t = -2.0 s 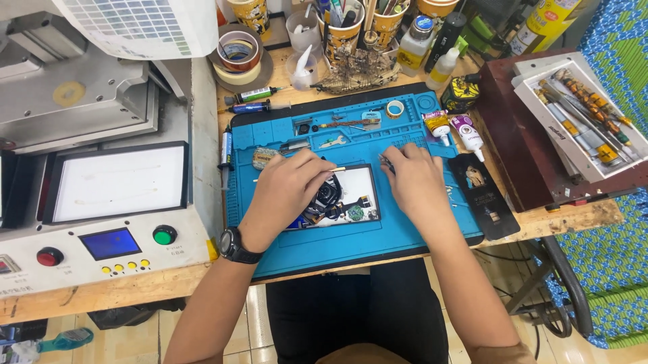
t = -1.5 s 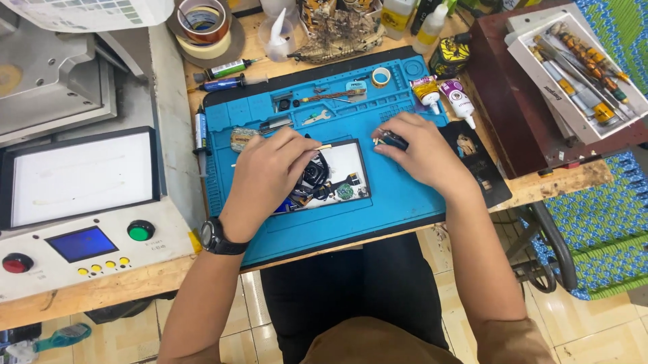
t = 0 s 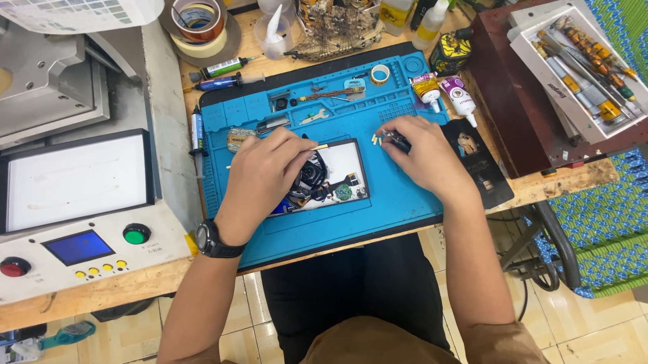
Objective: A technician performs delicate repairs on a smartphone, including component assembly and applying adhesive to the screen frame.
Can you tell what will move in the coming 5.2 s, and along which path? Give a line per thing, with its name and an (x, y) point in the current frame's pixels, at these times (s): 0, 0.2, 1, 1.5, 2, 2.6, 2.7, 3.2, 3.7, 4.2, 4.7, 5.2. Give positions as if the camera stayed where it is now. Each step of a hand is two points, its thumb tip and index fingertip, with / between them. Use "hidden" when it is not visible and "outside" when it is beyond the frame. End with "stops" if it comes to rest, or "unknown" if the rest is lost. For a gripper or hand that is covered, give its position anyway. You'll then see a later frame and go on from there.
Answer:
thin wooden stick: (277, 157) (278, 156) (277, 157) (277, 157) (281, 156) (332, 139) (334, 141) (332, 144) (340, 151) (359, 163) (342, 144) (340, 145)
small black-handled cutter: (397, 141) (394, 141) (390, 144) (381, 141) (385, 142) (393, 139) stops
tiny cut wooden piece: (374, 140) (372, 137) (371, 140) hidden hidden (404, 147) (404, 147) (404, 147) (404, 147) (390, 144) (381, 143) (373, 142)
left hand: (309, 150)/(314, 145) (309, 150)/(314, 145) (309, 150)/(313, 145) (310, 151)/(315, 146) (312, 151)/(317, 145) (364, 140)/(364, 140) (365, 144)/(363, 142) (366, 147)/(367, 140) (375, 158)/(369, 153) (384, 159)/(377, 159) (368, 134)/(362, 138) (369, 135)/(363, 145)
right hand: (385, 145)/(380, 131) (381, 146)/(377, 132) (377, 148)/(367, 134) (371, 145)/(366, 132) (373, 147)/(369, 135) (385, 145)/(382, 132) stops

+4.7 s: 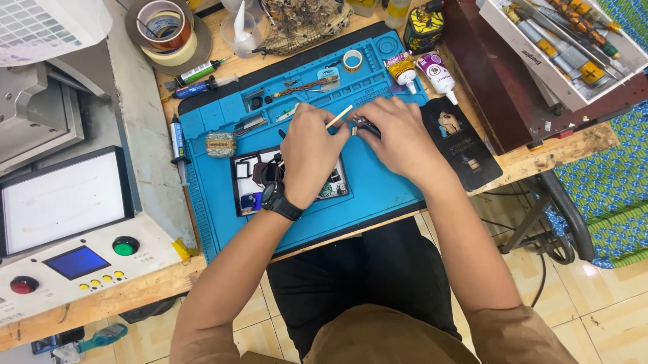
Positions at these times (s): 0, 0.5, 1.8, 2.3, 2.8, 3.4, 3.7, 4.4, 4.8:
small black-handled cutter: (368, 125) (369, 125) (370, 125) (370, 125) (385, 112) (374, 123) stops
right hand: (361, 133)/(355, 122) (362, 132)/(355, 121) (360, 133)/(347, 106) (359, 133)/(347, 110) (368, 109)/(359, 93) (364, 126)/(350, 110) stops

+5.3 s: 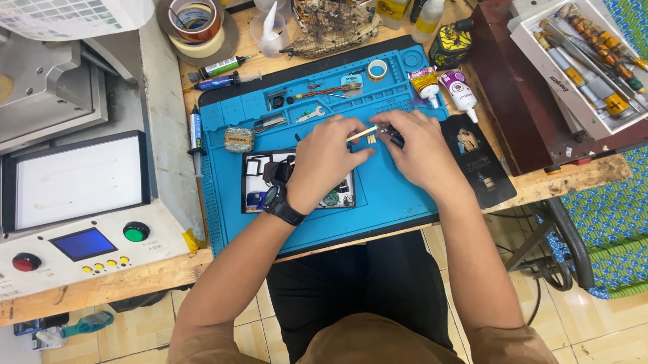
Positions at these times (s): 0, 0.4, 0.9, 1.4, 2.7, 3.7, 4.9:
thin wooden stick: (339, 144) (340, 145) (341, 145) (359, 179) (357, 233) (358, 228) (331, 169)
small black-handled cutter: (393, 134) (394, 136) (395, 136) (400, 133) (427, 123) (393, 137) (427, 122)
tiny cut wooden piece: (369, 140) (370, 140) (370, 140) hidden (382, 181) stops
left hand: (367, 150)/(365, 135) (367, 145)/(365, 131) (367, 144)/(364, 138) (381, 190)/(382, 178) (405, 246)/(386, 235) (399, 236)/(382, 229) (366, 188)/(367, 147)
right hand: (382, 138)/(372, 121) (383, 139)/(373, 122) (383, 140)/(374, 123) (391, 135)/(377, 116) (408, 108)/(400, 107) (379, 147)/(368, 120) (410, 113)/(400, 101)

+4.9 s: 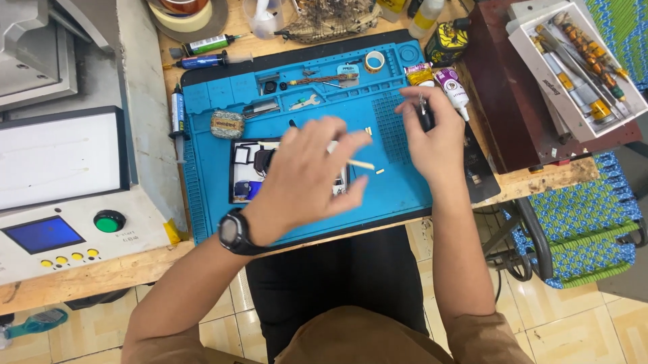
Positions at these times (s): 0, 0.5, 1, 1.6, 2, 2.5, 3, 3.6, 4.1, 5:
thin wooden stick: (329, 157) (290, 132) (269, 130) (276, 124) (274, 129) (282, 127) (279, 133) (275, 135) (273, 138) (277, 134)
small black-handled cutter: (425, 114) (397, 178) (397, 82) (363, 96) (365, 96) (371, 85) (365, 94) (361, 97) (362, 99) (371, 87)
tiny cut wooden piece: (380, 171) (379, 177) hidden hidden hidden (330, 93) hidden hidden hidden (331, 98)
left hand: (365, 178)/(368, 135) (321, 122)/(335, 111) (295, 111)/(313, 100) (300, 111)/(307, 105) (306, 116)/(318, 105) (304, 112)/(318, 101) (309, 118)/(320, 104) (305, 120)/(316, 110) (311, 123)/(315, 115) (307, 119)/(309, 118)
right hand: (408, 104)/(400, 91) (381, 182)/(379, 174) (362, 93)/(361, 78) (329, 95)/(326, 90) (328, 101)/(326, 89) (339, 80)/(334, 82) (332, 103)/(333, 89) (327, 109)/(329, 99) (326, 110)/(329, 102) (331, 94)/(337, 89)

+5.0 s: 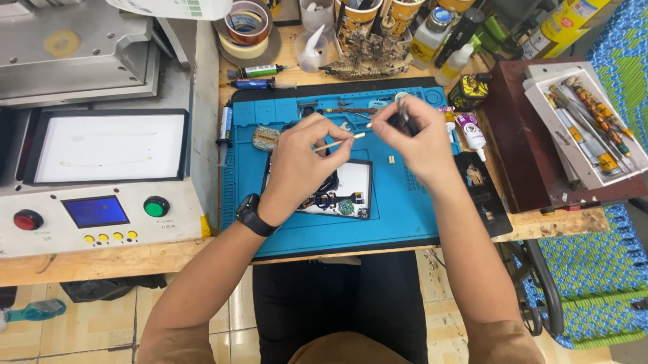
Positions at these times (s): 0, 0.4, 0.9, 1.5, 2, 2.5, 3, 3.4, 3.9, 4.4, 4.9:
small black-handled cutter: (405, 119) (403, 133) (411, 117) (378, 143) (373, 146) (369, 148) (368, 144) (375, 147) stops
tiny cut wooden piece: (370, 125) (390, 149) (394, 144) hidden hidden hidden hidden hidden hidden hidden hidden
right hand: (370, 122)/(375, 119) (393, 147)/(392, 143) (389, 114)/(385, 116) (364, 136)/(354, 141) (362, 142)/(353, 141) (356, 142)/(348, 139) (356, 139)/(347, 133) (363, 134)/(350, 132) stops

